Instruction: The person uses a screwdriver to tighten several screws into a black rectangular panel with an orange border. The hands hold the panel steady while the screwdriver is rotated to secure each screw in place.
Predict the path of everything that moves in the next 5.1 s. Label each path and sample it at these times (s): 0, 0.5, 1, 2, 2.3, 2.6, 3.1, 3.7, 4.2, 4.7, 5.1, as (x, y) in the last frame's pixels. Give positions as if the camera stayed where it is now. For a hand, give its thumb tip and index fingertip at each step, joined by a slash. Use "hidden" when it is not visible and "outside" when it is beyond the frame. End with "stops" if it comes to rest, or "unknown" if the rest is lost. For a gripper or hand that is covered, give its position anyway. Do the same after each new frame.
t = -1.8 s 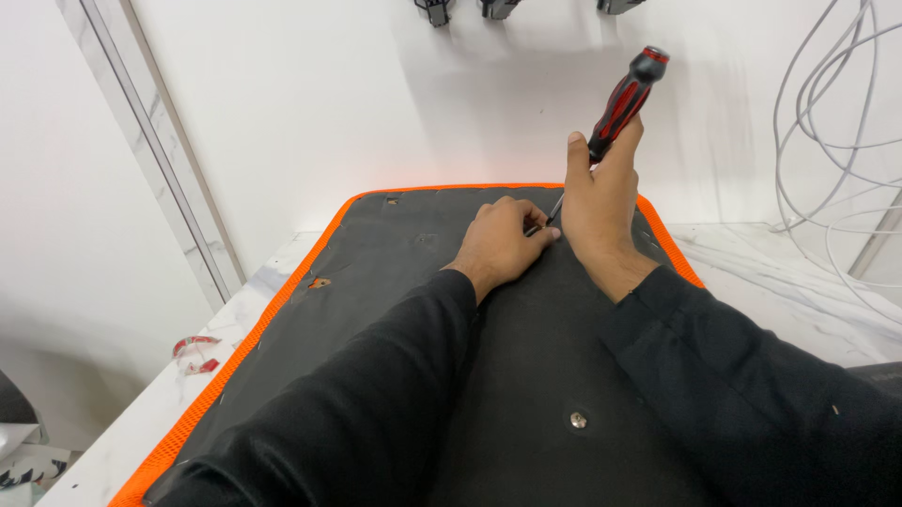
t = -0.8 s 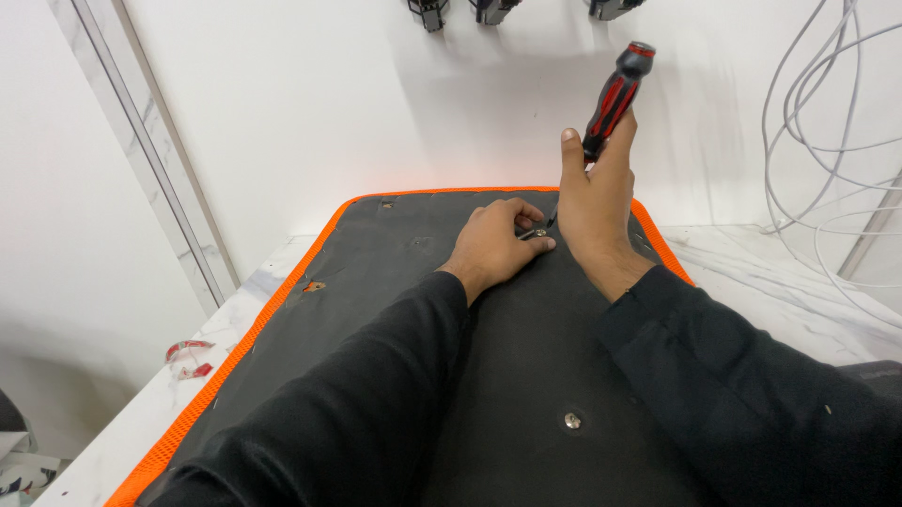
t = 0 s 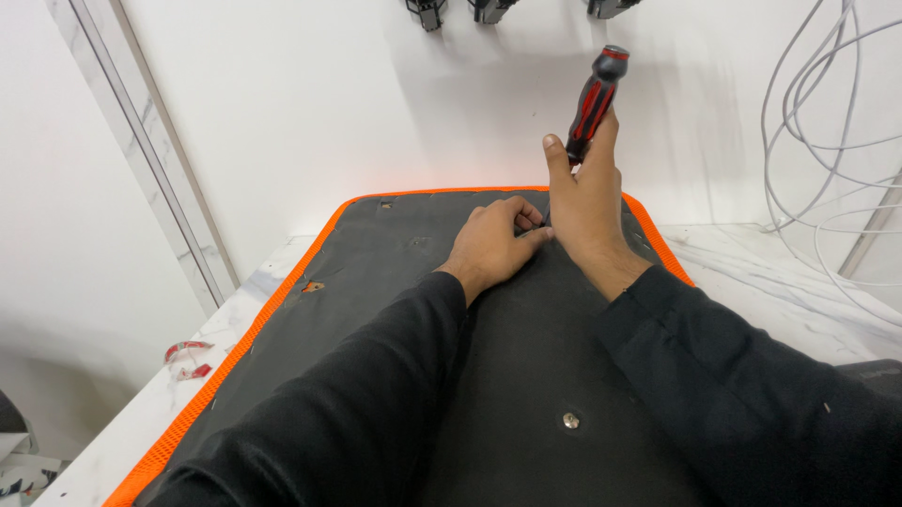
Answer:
left hand: (549, 233)/(535, 224) (548, 225)/(537, 231) (544, 223)/(536, 224) (547, 219)/(536, 224) (544, 220)/(535, 227) (545, 220)/(535, 226) (546, 224)/(538, 221) (544, 232)/(538, 223) (528, 235)/(536, 214) (510, 239)/(521, 218) (510, 240)/(518, 227)
right hand: (550, 139)/(602, 94) (557, 137)/(593, 94) (540, 146)/(559, 116) (540, 146)/(552, 136) (546, 143)/(552, 131) (538, 144)/(562, 124) (536, 144)/(558, 130) (543, 140)/(569, 112) (547, 139)/(570, 107) (545, 142)/(571, 103) (547, 142)/(574, 101)

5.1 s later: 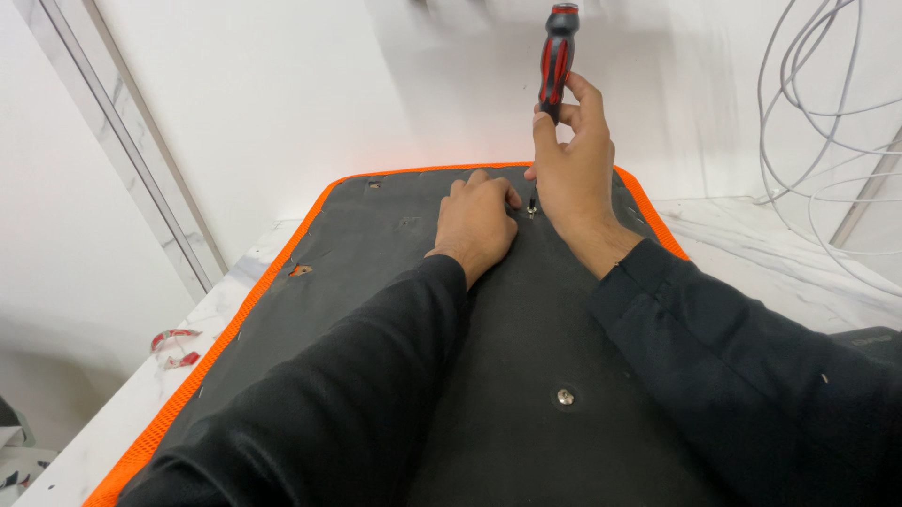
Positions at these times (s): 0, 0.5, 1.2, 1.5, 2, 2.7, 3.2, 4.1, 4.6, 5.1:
left hand: (504, 222)/(512, 209) (543, 205)/(530, 201) (540, 209)/(527, 209) (538, 205)/(528, 201) (540, 203)/(526, 203) (538, 202)/(529, 198) stops

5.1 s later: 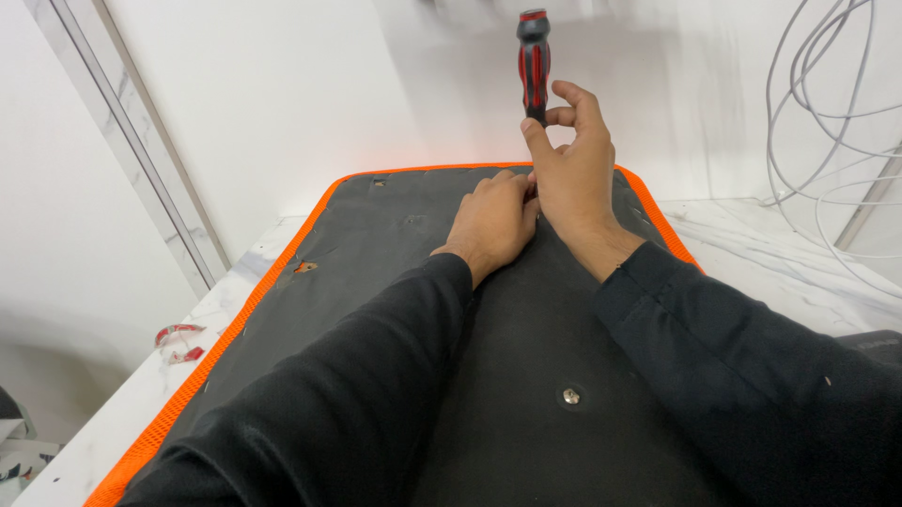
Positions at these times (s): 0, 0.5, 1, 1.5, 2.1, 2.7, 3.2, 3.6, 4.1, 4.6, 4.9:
left hand: (539, 199)/(533, 194) (538, 199)/(535, 192) (540, 199)/(531, 194) (538, 198)/(528, 194) (540, 198)/(529, 200) (544, 208)/(529, 205) (540, 207)/(530, 203) (533, 170)/(522, 175) (541, 195)/(532, 195) stops
right hand: (528, 125)/(555, 84) (536, 116)/(559, 85) (537, 118)/(558, 84) (530, 124)/(553, 95) (524, 118)/(540, 105) (534, 115)/(557, 102) (536, 114)/(551, 94) (542, 108)/(551, 93) (534, 119)/(557, 89) stops

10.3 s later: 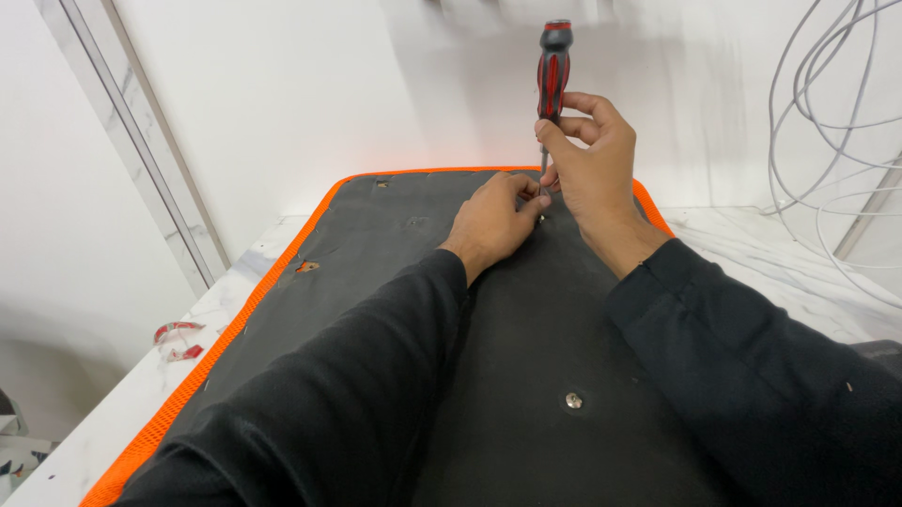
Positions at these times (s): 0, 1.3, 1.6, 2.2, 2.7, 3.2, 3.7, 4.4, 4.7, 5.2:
left hand: (545, 200)/(536, 201) (546, 200)/(539, 204) (547, 210)/(536, 213) (548, 222)/(531, 215) (547, 214)/(533, 212) stops
right hand: (538, 124)/(554, 101) (545, 126)/(563, 101) (543, 123)/(563, 100) (546, 125)/(572, 94) (545, 123)/(566, 96) (547, 125)/(565, 93) (543, 133)/(567, 93) (544, 131)/(567, 98) (543, 133)/(563, 97) (534, 136)/(559, 105)

